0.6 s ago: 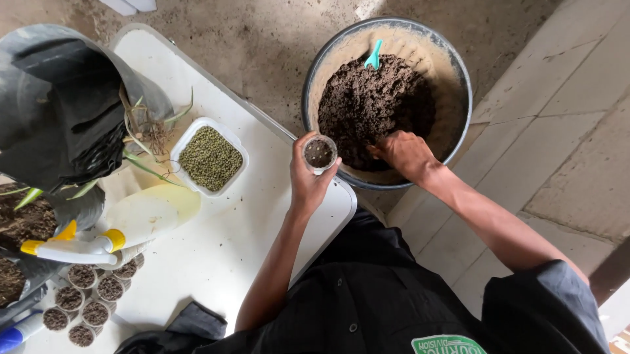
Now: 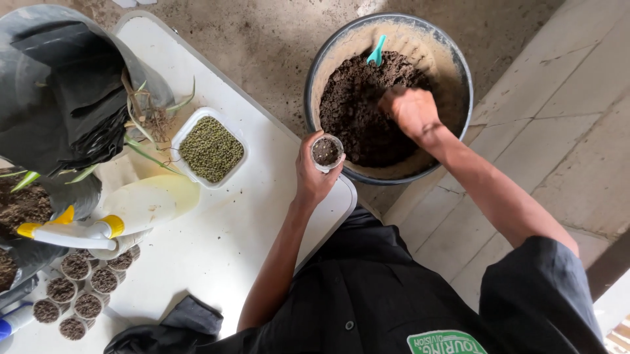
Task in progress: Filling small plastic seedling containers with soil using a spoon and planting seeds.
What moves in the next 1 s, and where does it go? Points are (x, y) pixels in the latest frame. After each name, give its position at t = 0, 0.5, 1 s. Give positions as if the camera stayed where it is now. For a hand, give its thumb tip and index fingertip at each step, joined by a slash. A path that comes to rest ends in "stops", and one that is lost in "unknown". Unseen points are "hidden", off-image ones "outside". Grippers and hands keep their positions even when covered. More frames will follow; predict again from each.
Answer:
right hand: (386, 112)/(391, 115) (383, 103)/(380, 100) (366, 116)/(378, 119)

